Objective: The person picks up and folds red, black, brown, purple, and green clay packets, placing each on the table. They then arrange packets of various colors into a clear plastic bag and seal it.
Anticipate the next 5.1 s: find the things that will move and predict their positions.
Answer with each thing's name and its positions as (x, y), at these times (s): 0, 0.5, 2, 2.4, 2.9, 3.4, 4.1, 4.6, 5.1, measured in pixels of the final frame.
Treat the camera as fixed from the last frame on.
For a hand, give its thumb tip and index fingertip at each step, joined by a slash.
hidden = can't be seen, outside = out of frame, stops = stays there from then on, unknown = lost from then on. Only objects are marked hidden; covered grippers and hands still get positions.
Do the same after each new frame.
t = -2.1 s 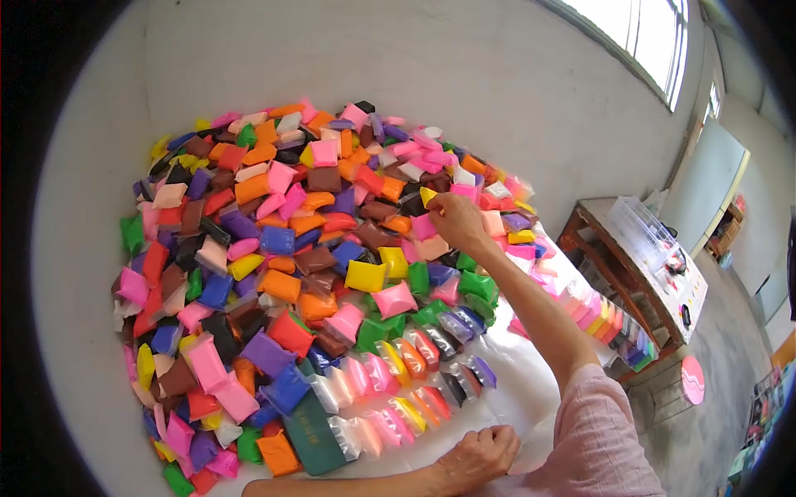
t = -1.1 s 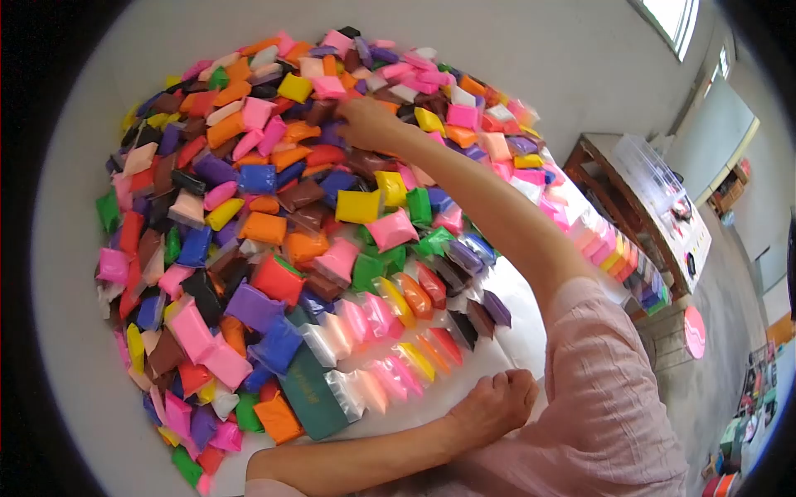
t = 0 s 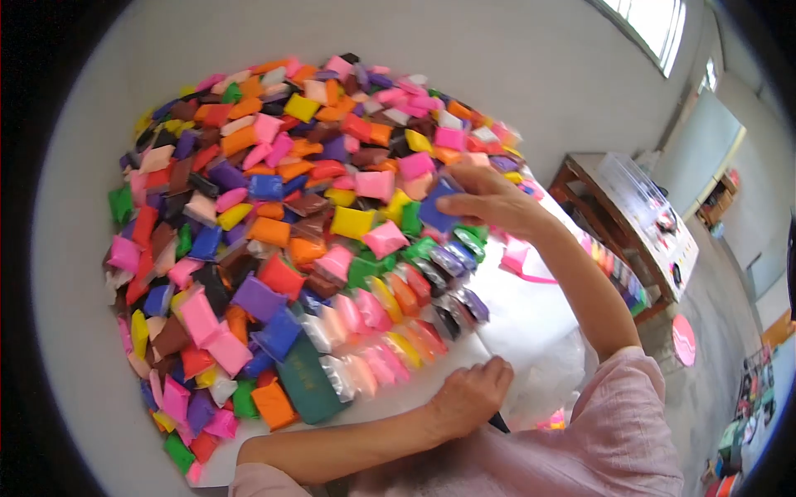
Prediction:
blue clay packet: (439, 206) (513, 347) (512, 357) (498, 355) (514, 357) (519, 364) (507, 380) stops
left hand: (494, 389)/(496, 372) (505, 367)/(494, 353) (487, 370)/(490, 367) (488, 370)/(490, 365) (482, 369)/(486, 368) (498, 368)/(504, 357) (516, 379)/(506, 373) (515, 375)/(509, 372) (503, 369)/(501, 368)
right hand: (437, 202)/(434, 198) (518, 324)/(510, 331) (516, 381)/(522, 355) (498, 386)/(502, 351) (548, 358)/(553, 332) (533, 342)/(533, 343) (515, 375)/(516, 375) (517, 371)/(517, 375) (510, 386)/(512, 384)

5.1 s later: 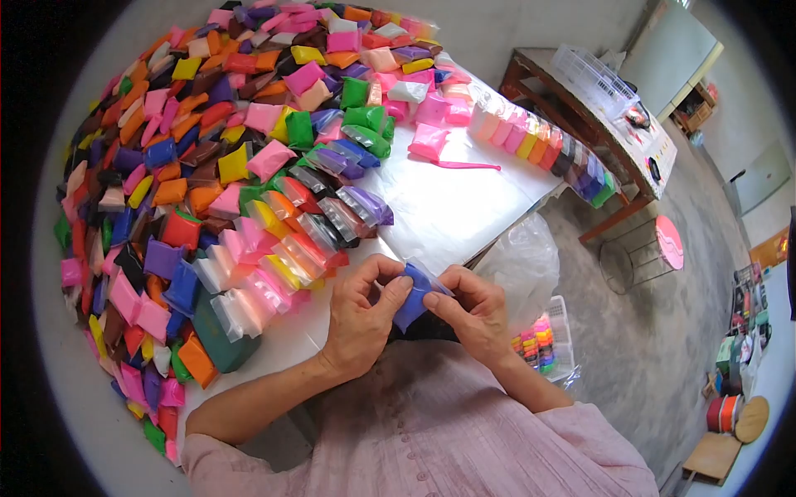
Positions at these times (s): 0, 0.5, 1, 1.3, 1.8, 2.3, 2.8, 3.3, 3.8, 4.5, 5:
blue clay packet: (415, 296) (414, 288) (416, 290) (416, 291) (420, 289) (425, 291) (426, 298) (426, 294) (432, 266) (445, 317) (439, 277)
left hand: (407, 278)/(409, 278) (408, 276)/(408, 273) (411, 277)/(409, 273) (412, 280)/(410, 275) (408, 280)/(409, 274) (412, 281)/(411, 275) (414, 285)/(415, 282) (410, 281)/(415, 279) (414, 280)/(416, 281) (416, 303)/(440, 281) (420, 297)/(427, 291)
right hand: (425, 299)/(429, 297) (420, 302)/(422, 292) (426, 292)/(427, 297) (423, 289)/(426, 296) (426, 283)/(430, 296) (431, 289)/(430, 286) (421, 284)/(428, 282) (422, 278)/(425, 272) (418, 293)/(427, 273) (435, 317)/(453, 296) (429, 296)/(440, 280)

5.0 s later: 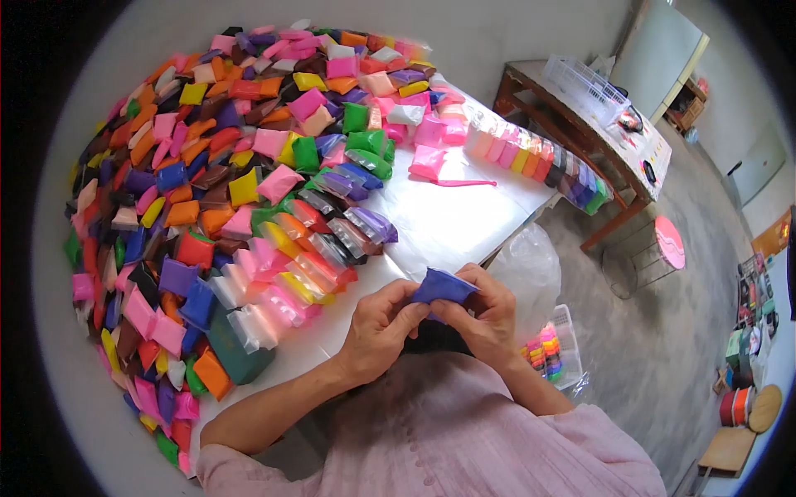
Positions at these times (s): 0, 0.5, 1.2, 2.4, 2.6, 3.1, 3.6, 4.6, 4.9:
blue clay packet: (442, 288) (442, 300) (382, 214) stops
green clay packet: (367, 142) (367, 142) (367, 142) (357, 141) (355, 137) (433, 184) (433, 257) (426, 267) (431, 264)
left hand: (425, 307)/(432, 301) (423, 309)/(435, 300) (423, 307)/(434, 290) (430, 332)/(438, 313) (428, 329)/(437, 313) (414, 309)/(419, 288) (410, 288)/(402, 270) (407, 285)/(404, 283) (409, 286)/(405, 286)
right hand: (433, 305)/(443, 291) (442, 338)/(420, 276) (412, 230)/(376, 197) (357, 150)/(376, 126) (351, 149)/(371, 125) (443, 174)/(425, 160) (435, 248)/(442, 236) (436, 311)/(422, 252) (445, 294)/(458, 284)

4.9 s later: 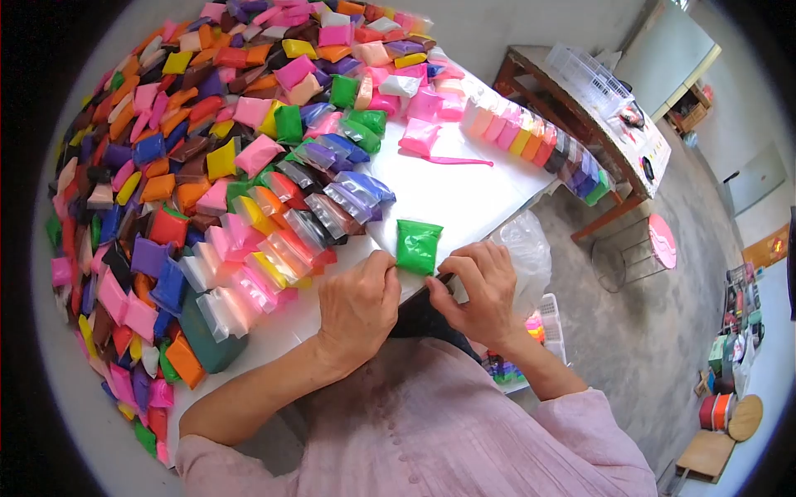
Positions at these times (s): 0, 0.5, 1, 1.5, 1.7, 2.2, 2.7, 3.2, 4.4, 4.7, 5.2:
green clay packet: (418, 246) (418, 246) (397, 247) (428, 273) (431, 282) (436, 279) (392, 168) (370, 172) (378, 175) stops
large translucent white plastic bag: (522, 255) (522, 255) (522, 255) (522, 255) (522, 255) (522, 255) (522, 255) (522, 255) (522, 255) (522, 255) (529, 279)
left hand: (393, 270)/(389, 270) (393, 274)/(392, 273) (388, 278)/(384, 276) (396, 291)/(397, 276) (401, 299)/(399, 285) (408, 310)/(408, 298) (405, 307)/(403, 292) (405, 303)/(402, 297) (414, 431)/(417, 403) (415, 401)/(412, 374) (408, 325)/(411, 301)
right hand: (432, 281)/(447, 271) (436, 285)/(441, 272) (403, 297)/(396, 244) (453, 269)/(479, 237) (432, 280)/(474, 238) (436, 289)/(454, 230) (411, 182)/(379, 140) (399, 190)/(366, 158) (529, 335)/(527, 340) (506, 356)/(509, 355) (495, 334)/(496, 334)

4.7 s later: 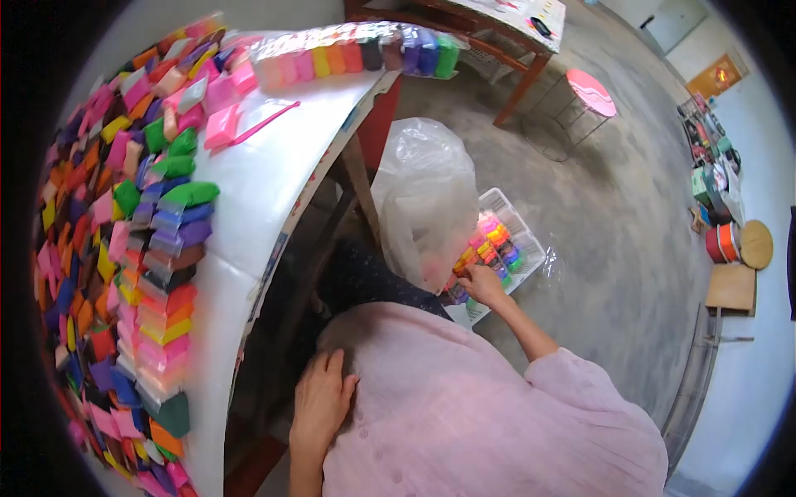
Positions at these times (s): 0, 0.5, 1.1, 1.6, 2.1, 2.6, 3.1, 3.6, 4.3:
long clear plastic bag: hidden hidden hidden hidden (455, 221) (485, 198) (487, 218) (503, 225) (523, 220)
left hand: (353, 380)/(339, 353) (264, 323)/(249, 300) (267, 321)/(245, 296) (271, 317)/(247, 293) (260, 310)/(245, 289) (380, 309)/(372, 288) (425, 225)/(415, 234) (424, 233)/(410, 231) (415, 252)/(407, 245)
right hand: (459, 278)/(463, 274) (445, 257)/(447, 256) (436, 218)/(439, 219) (433, 209)/(434, 206) (472, 231)/(472, 226) (539, 198)/(539, 198) (554, 245)/(550, 244) (562, 237)/(555, 239) (577, 214)/(574, 219)

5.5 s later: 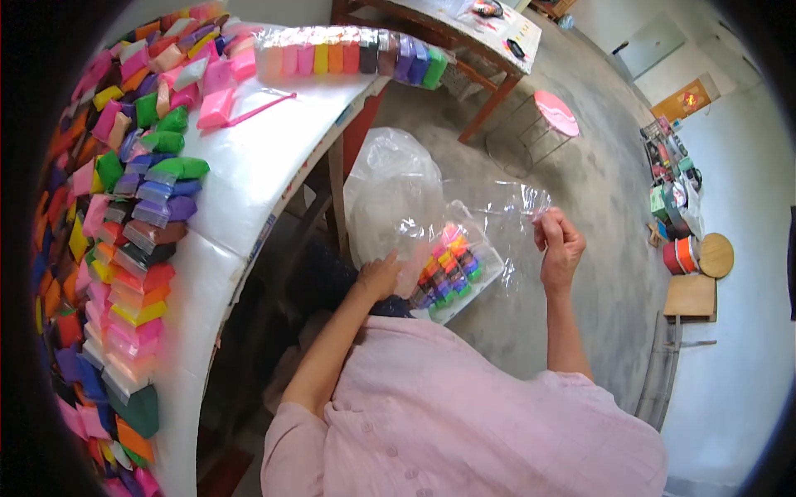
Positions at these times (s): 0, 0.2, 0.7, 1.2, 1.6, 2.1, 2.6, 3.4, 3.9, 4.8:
long clear plastic bag: (483, 217) (477, 220) (452, 223) (437, 234) (420, 244) (424, 254) (425, 253) (396, 260) (396, 237) (384, 220)
left hand: (394, 279)/(401, 269) (387, 259)/(389, 251) (356, 239)/(365, 230) (352, 250)/(352, 220) (311, 253)/(327, 235) (304, 272)/(323, 259) (319, 275)/(333, 273) (362, 290)/(360, 291) (369, 286)/(366, 297) (385, 291)/(377, 297)
right hand: (547, 215)/(536, 224) (551, 218)/(540, 225) (538, 219)/(525, 227) (512, 224)/(517, 218) (505, 236)/(510, 197) (517, 236)/(517, 219) (524, 228)/(527, 224) (504, 207)/(506, 199) (411, 293)/(420, 288) (401, 294)/(421, 270)

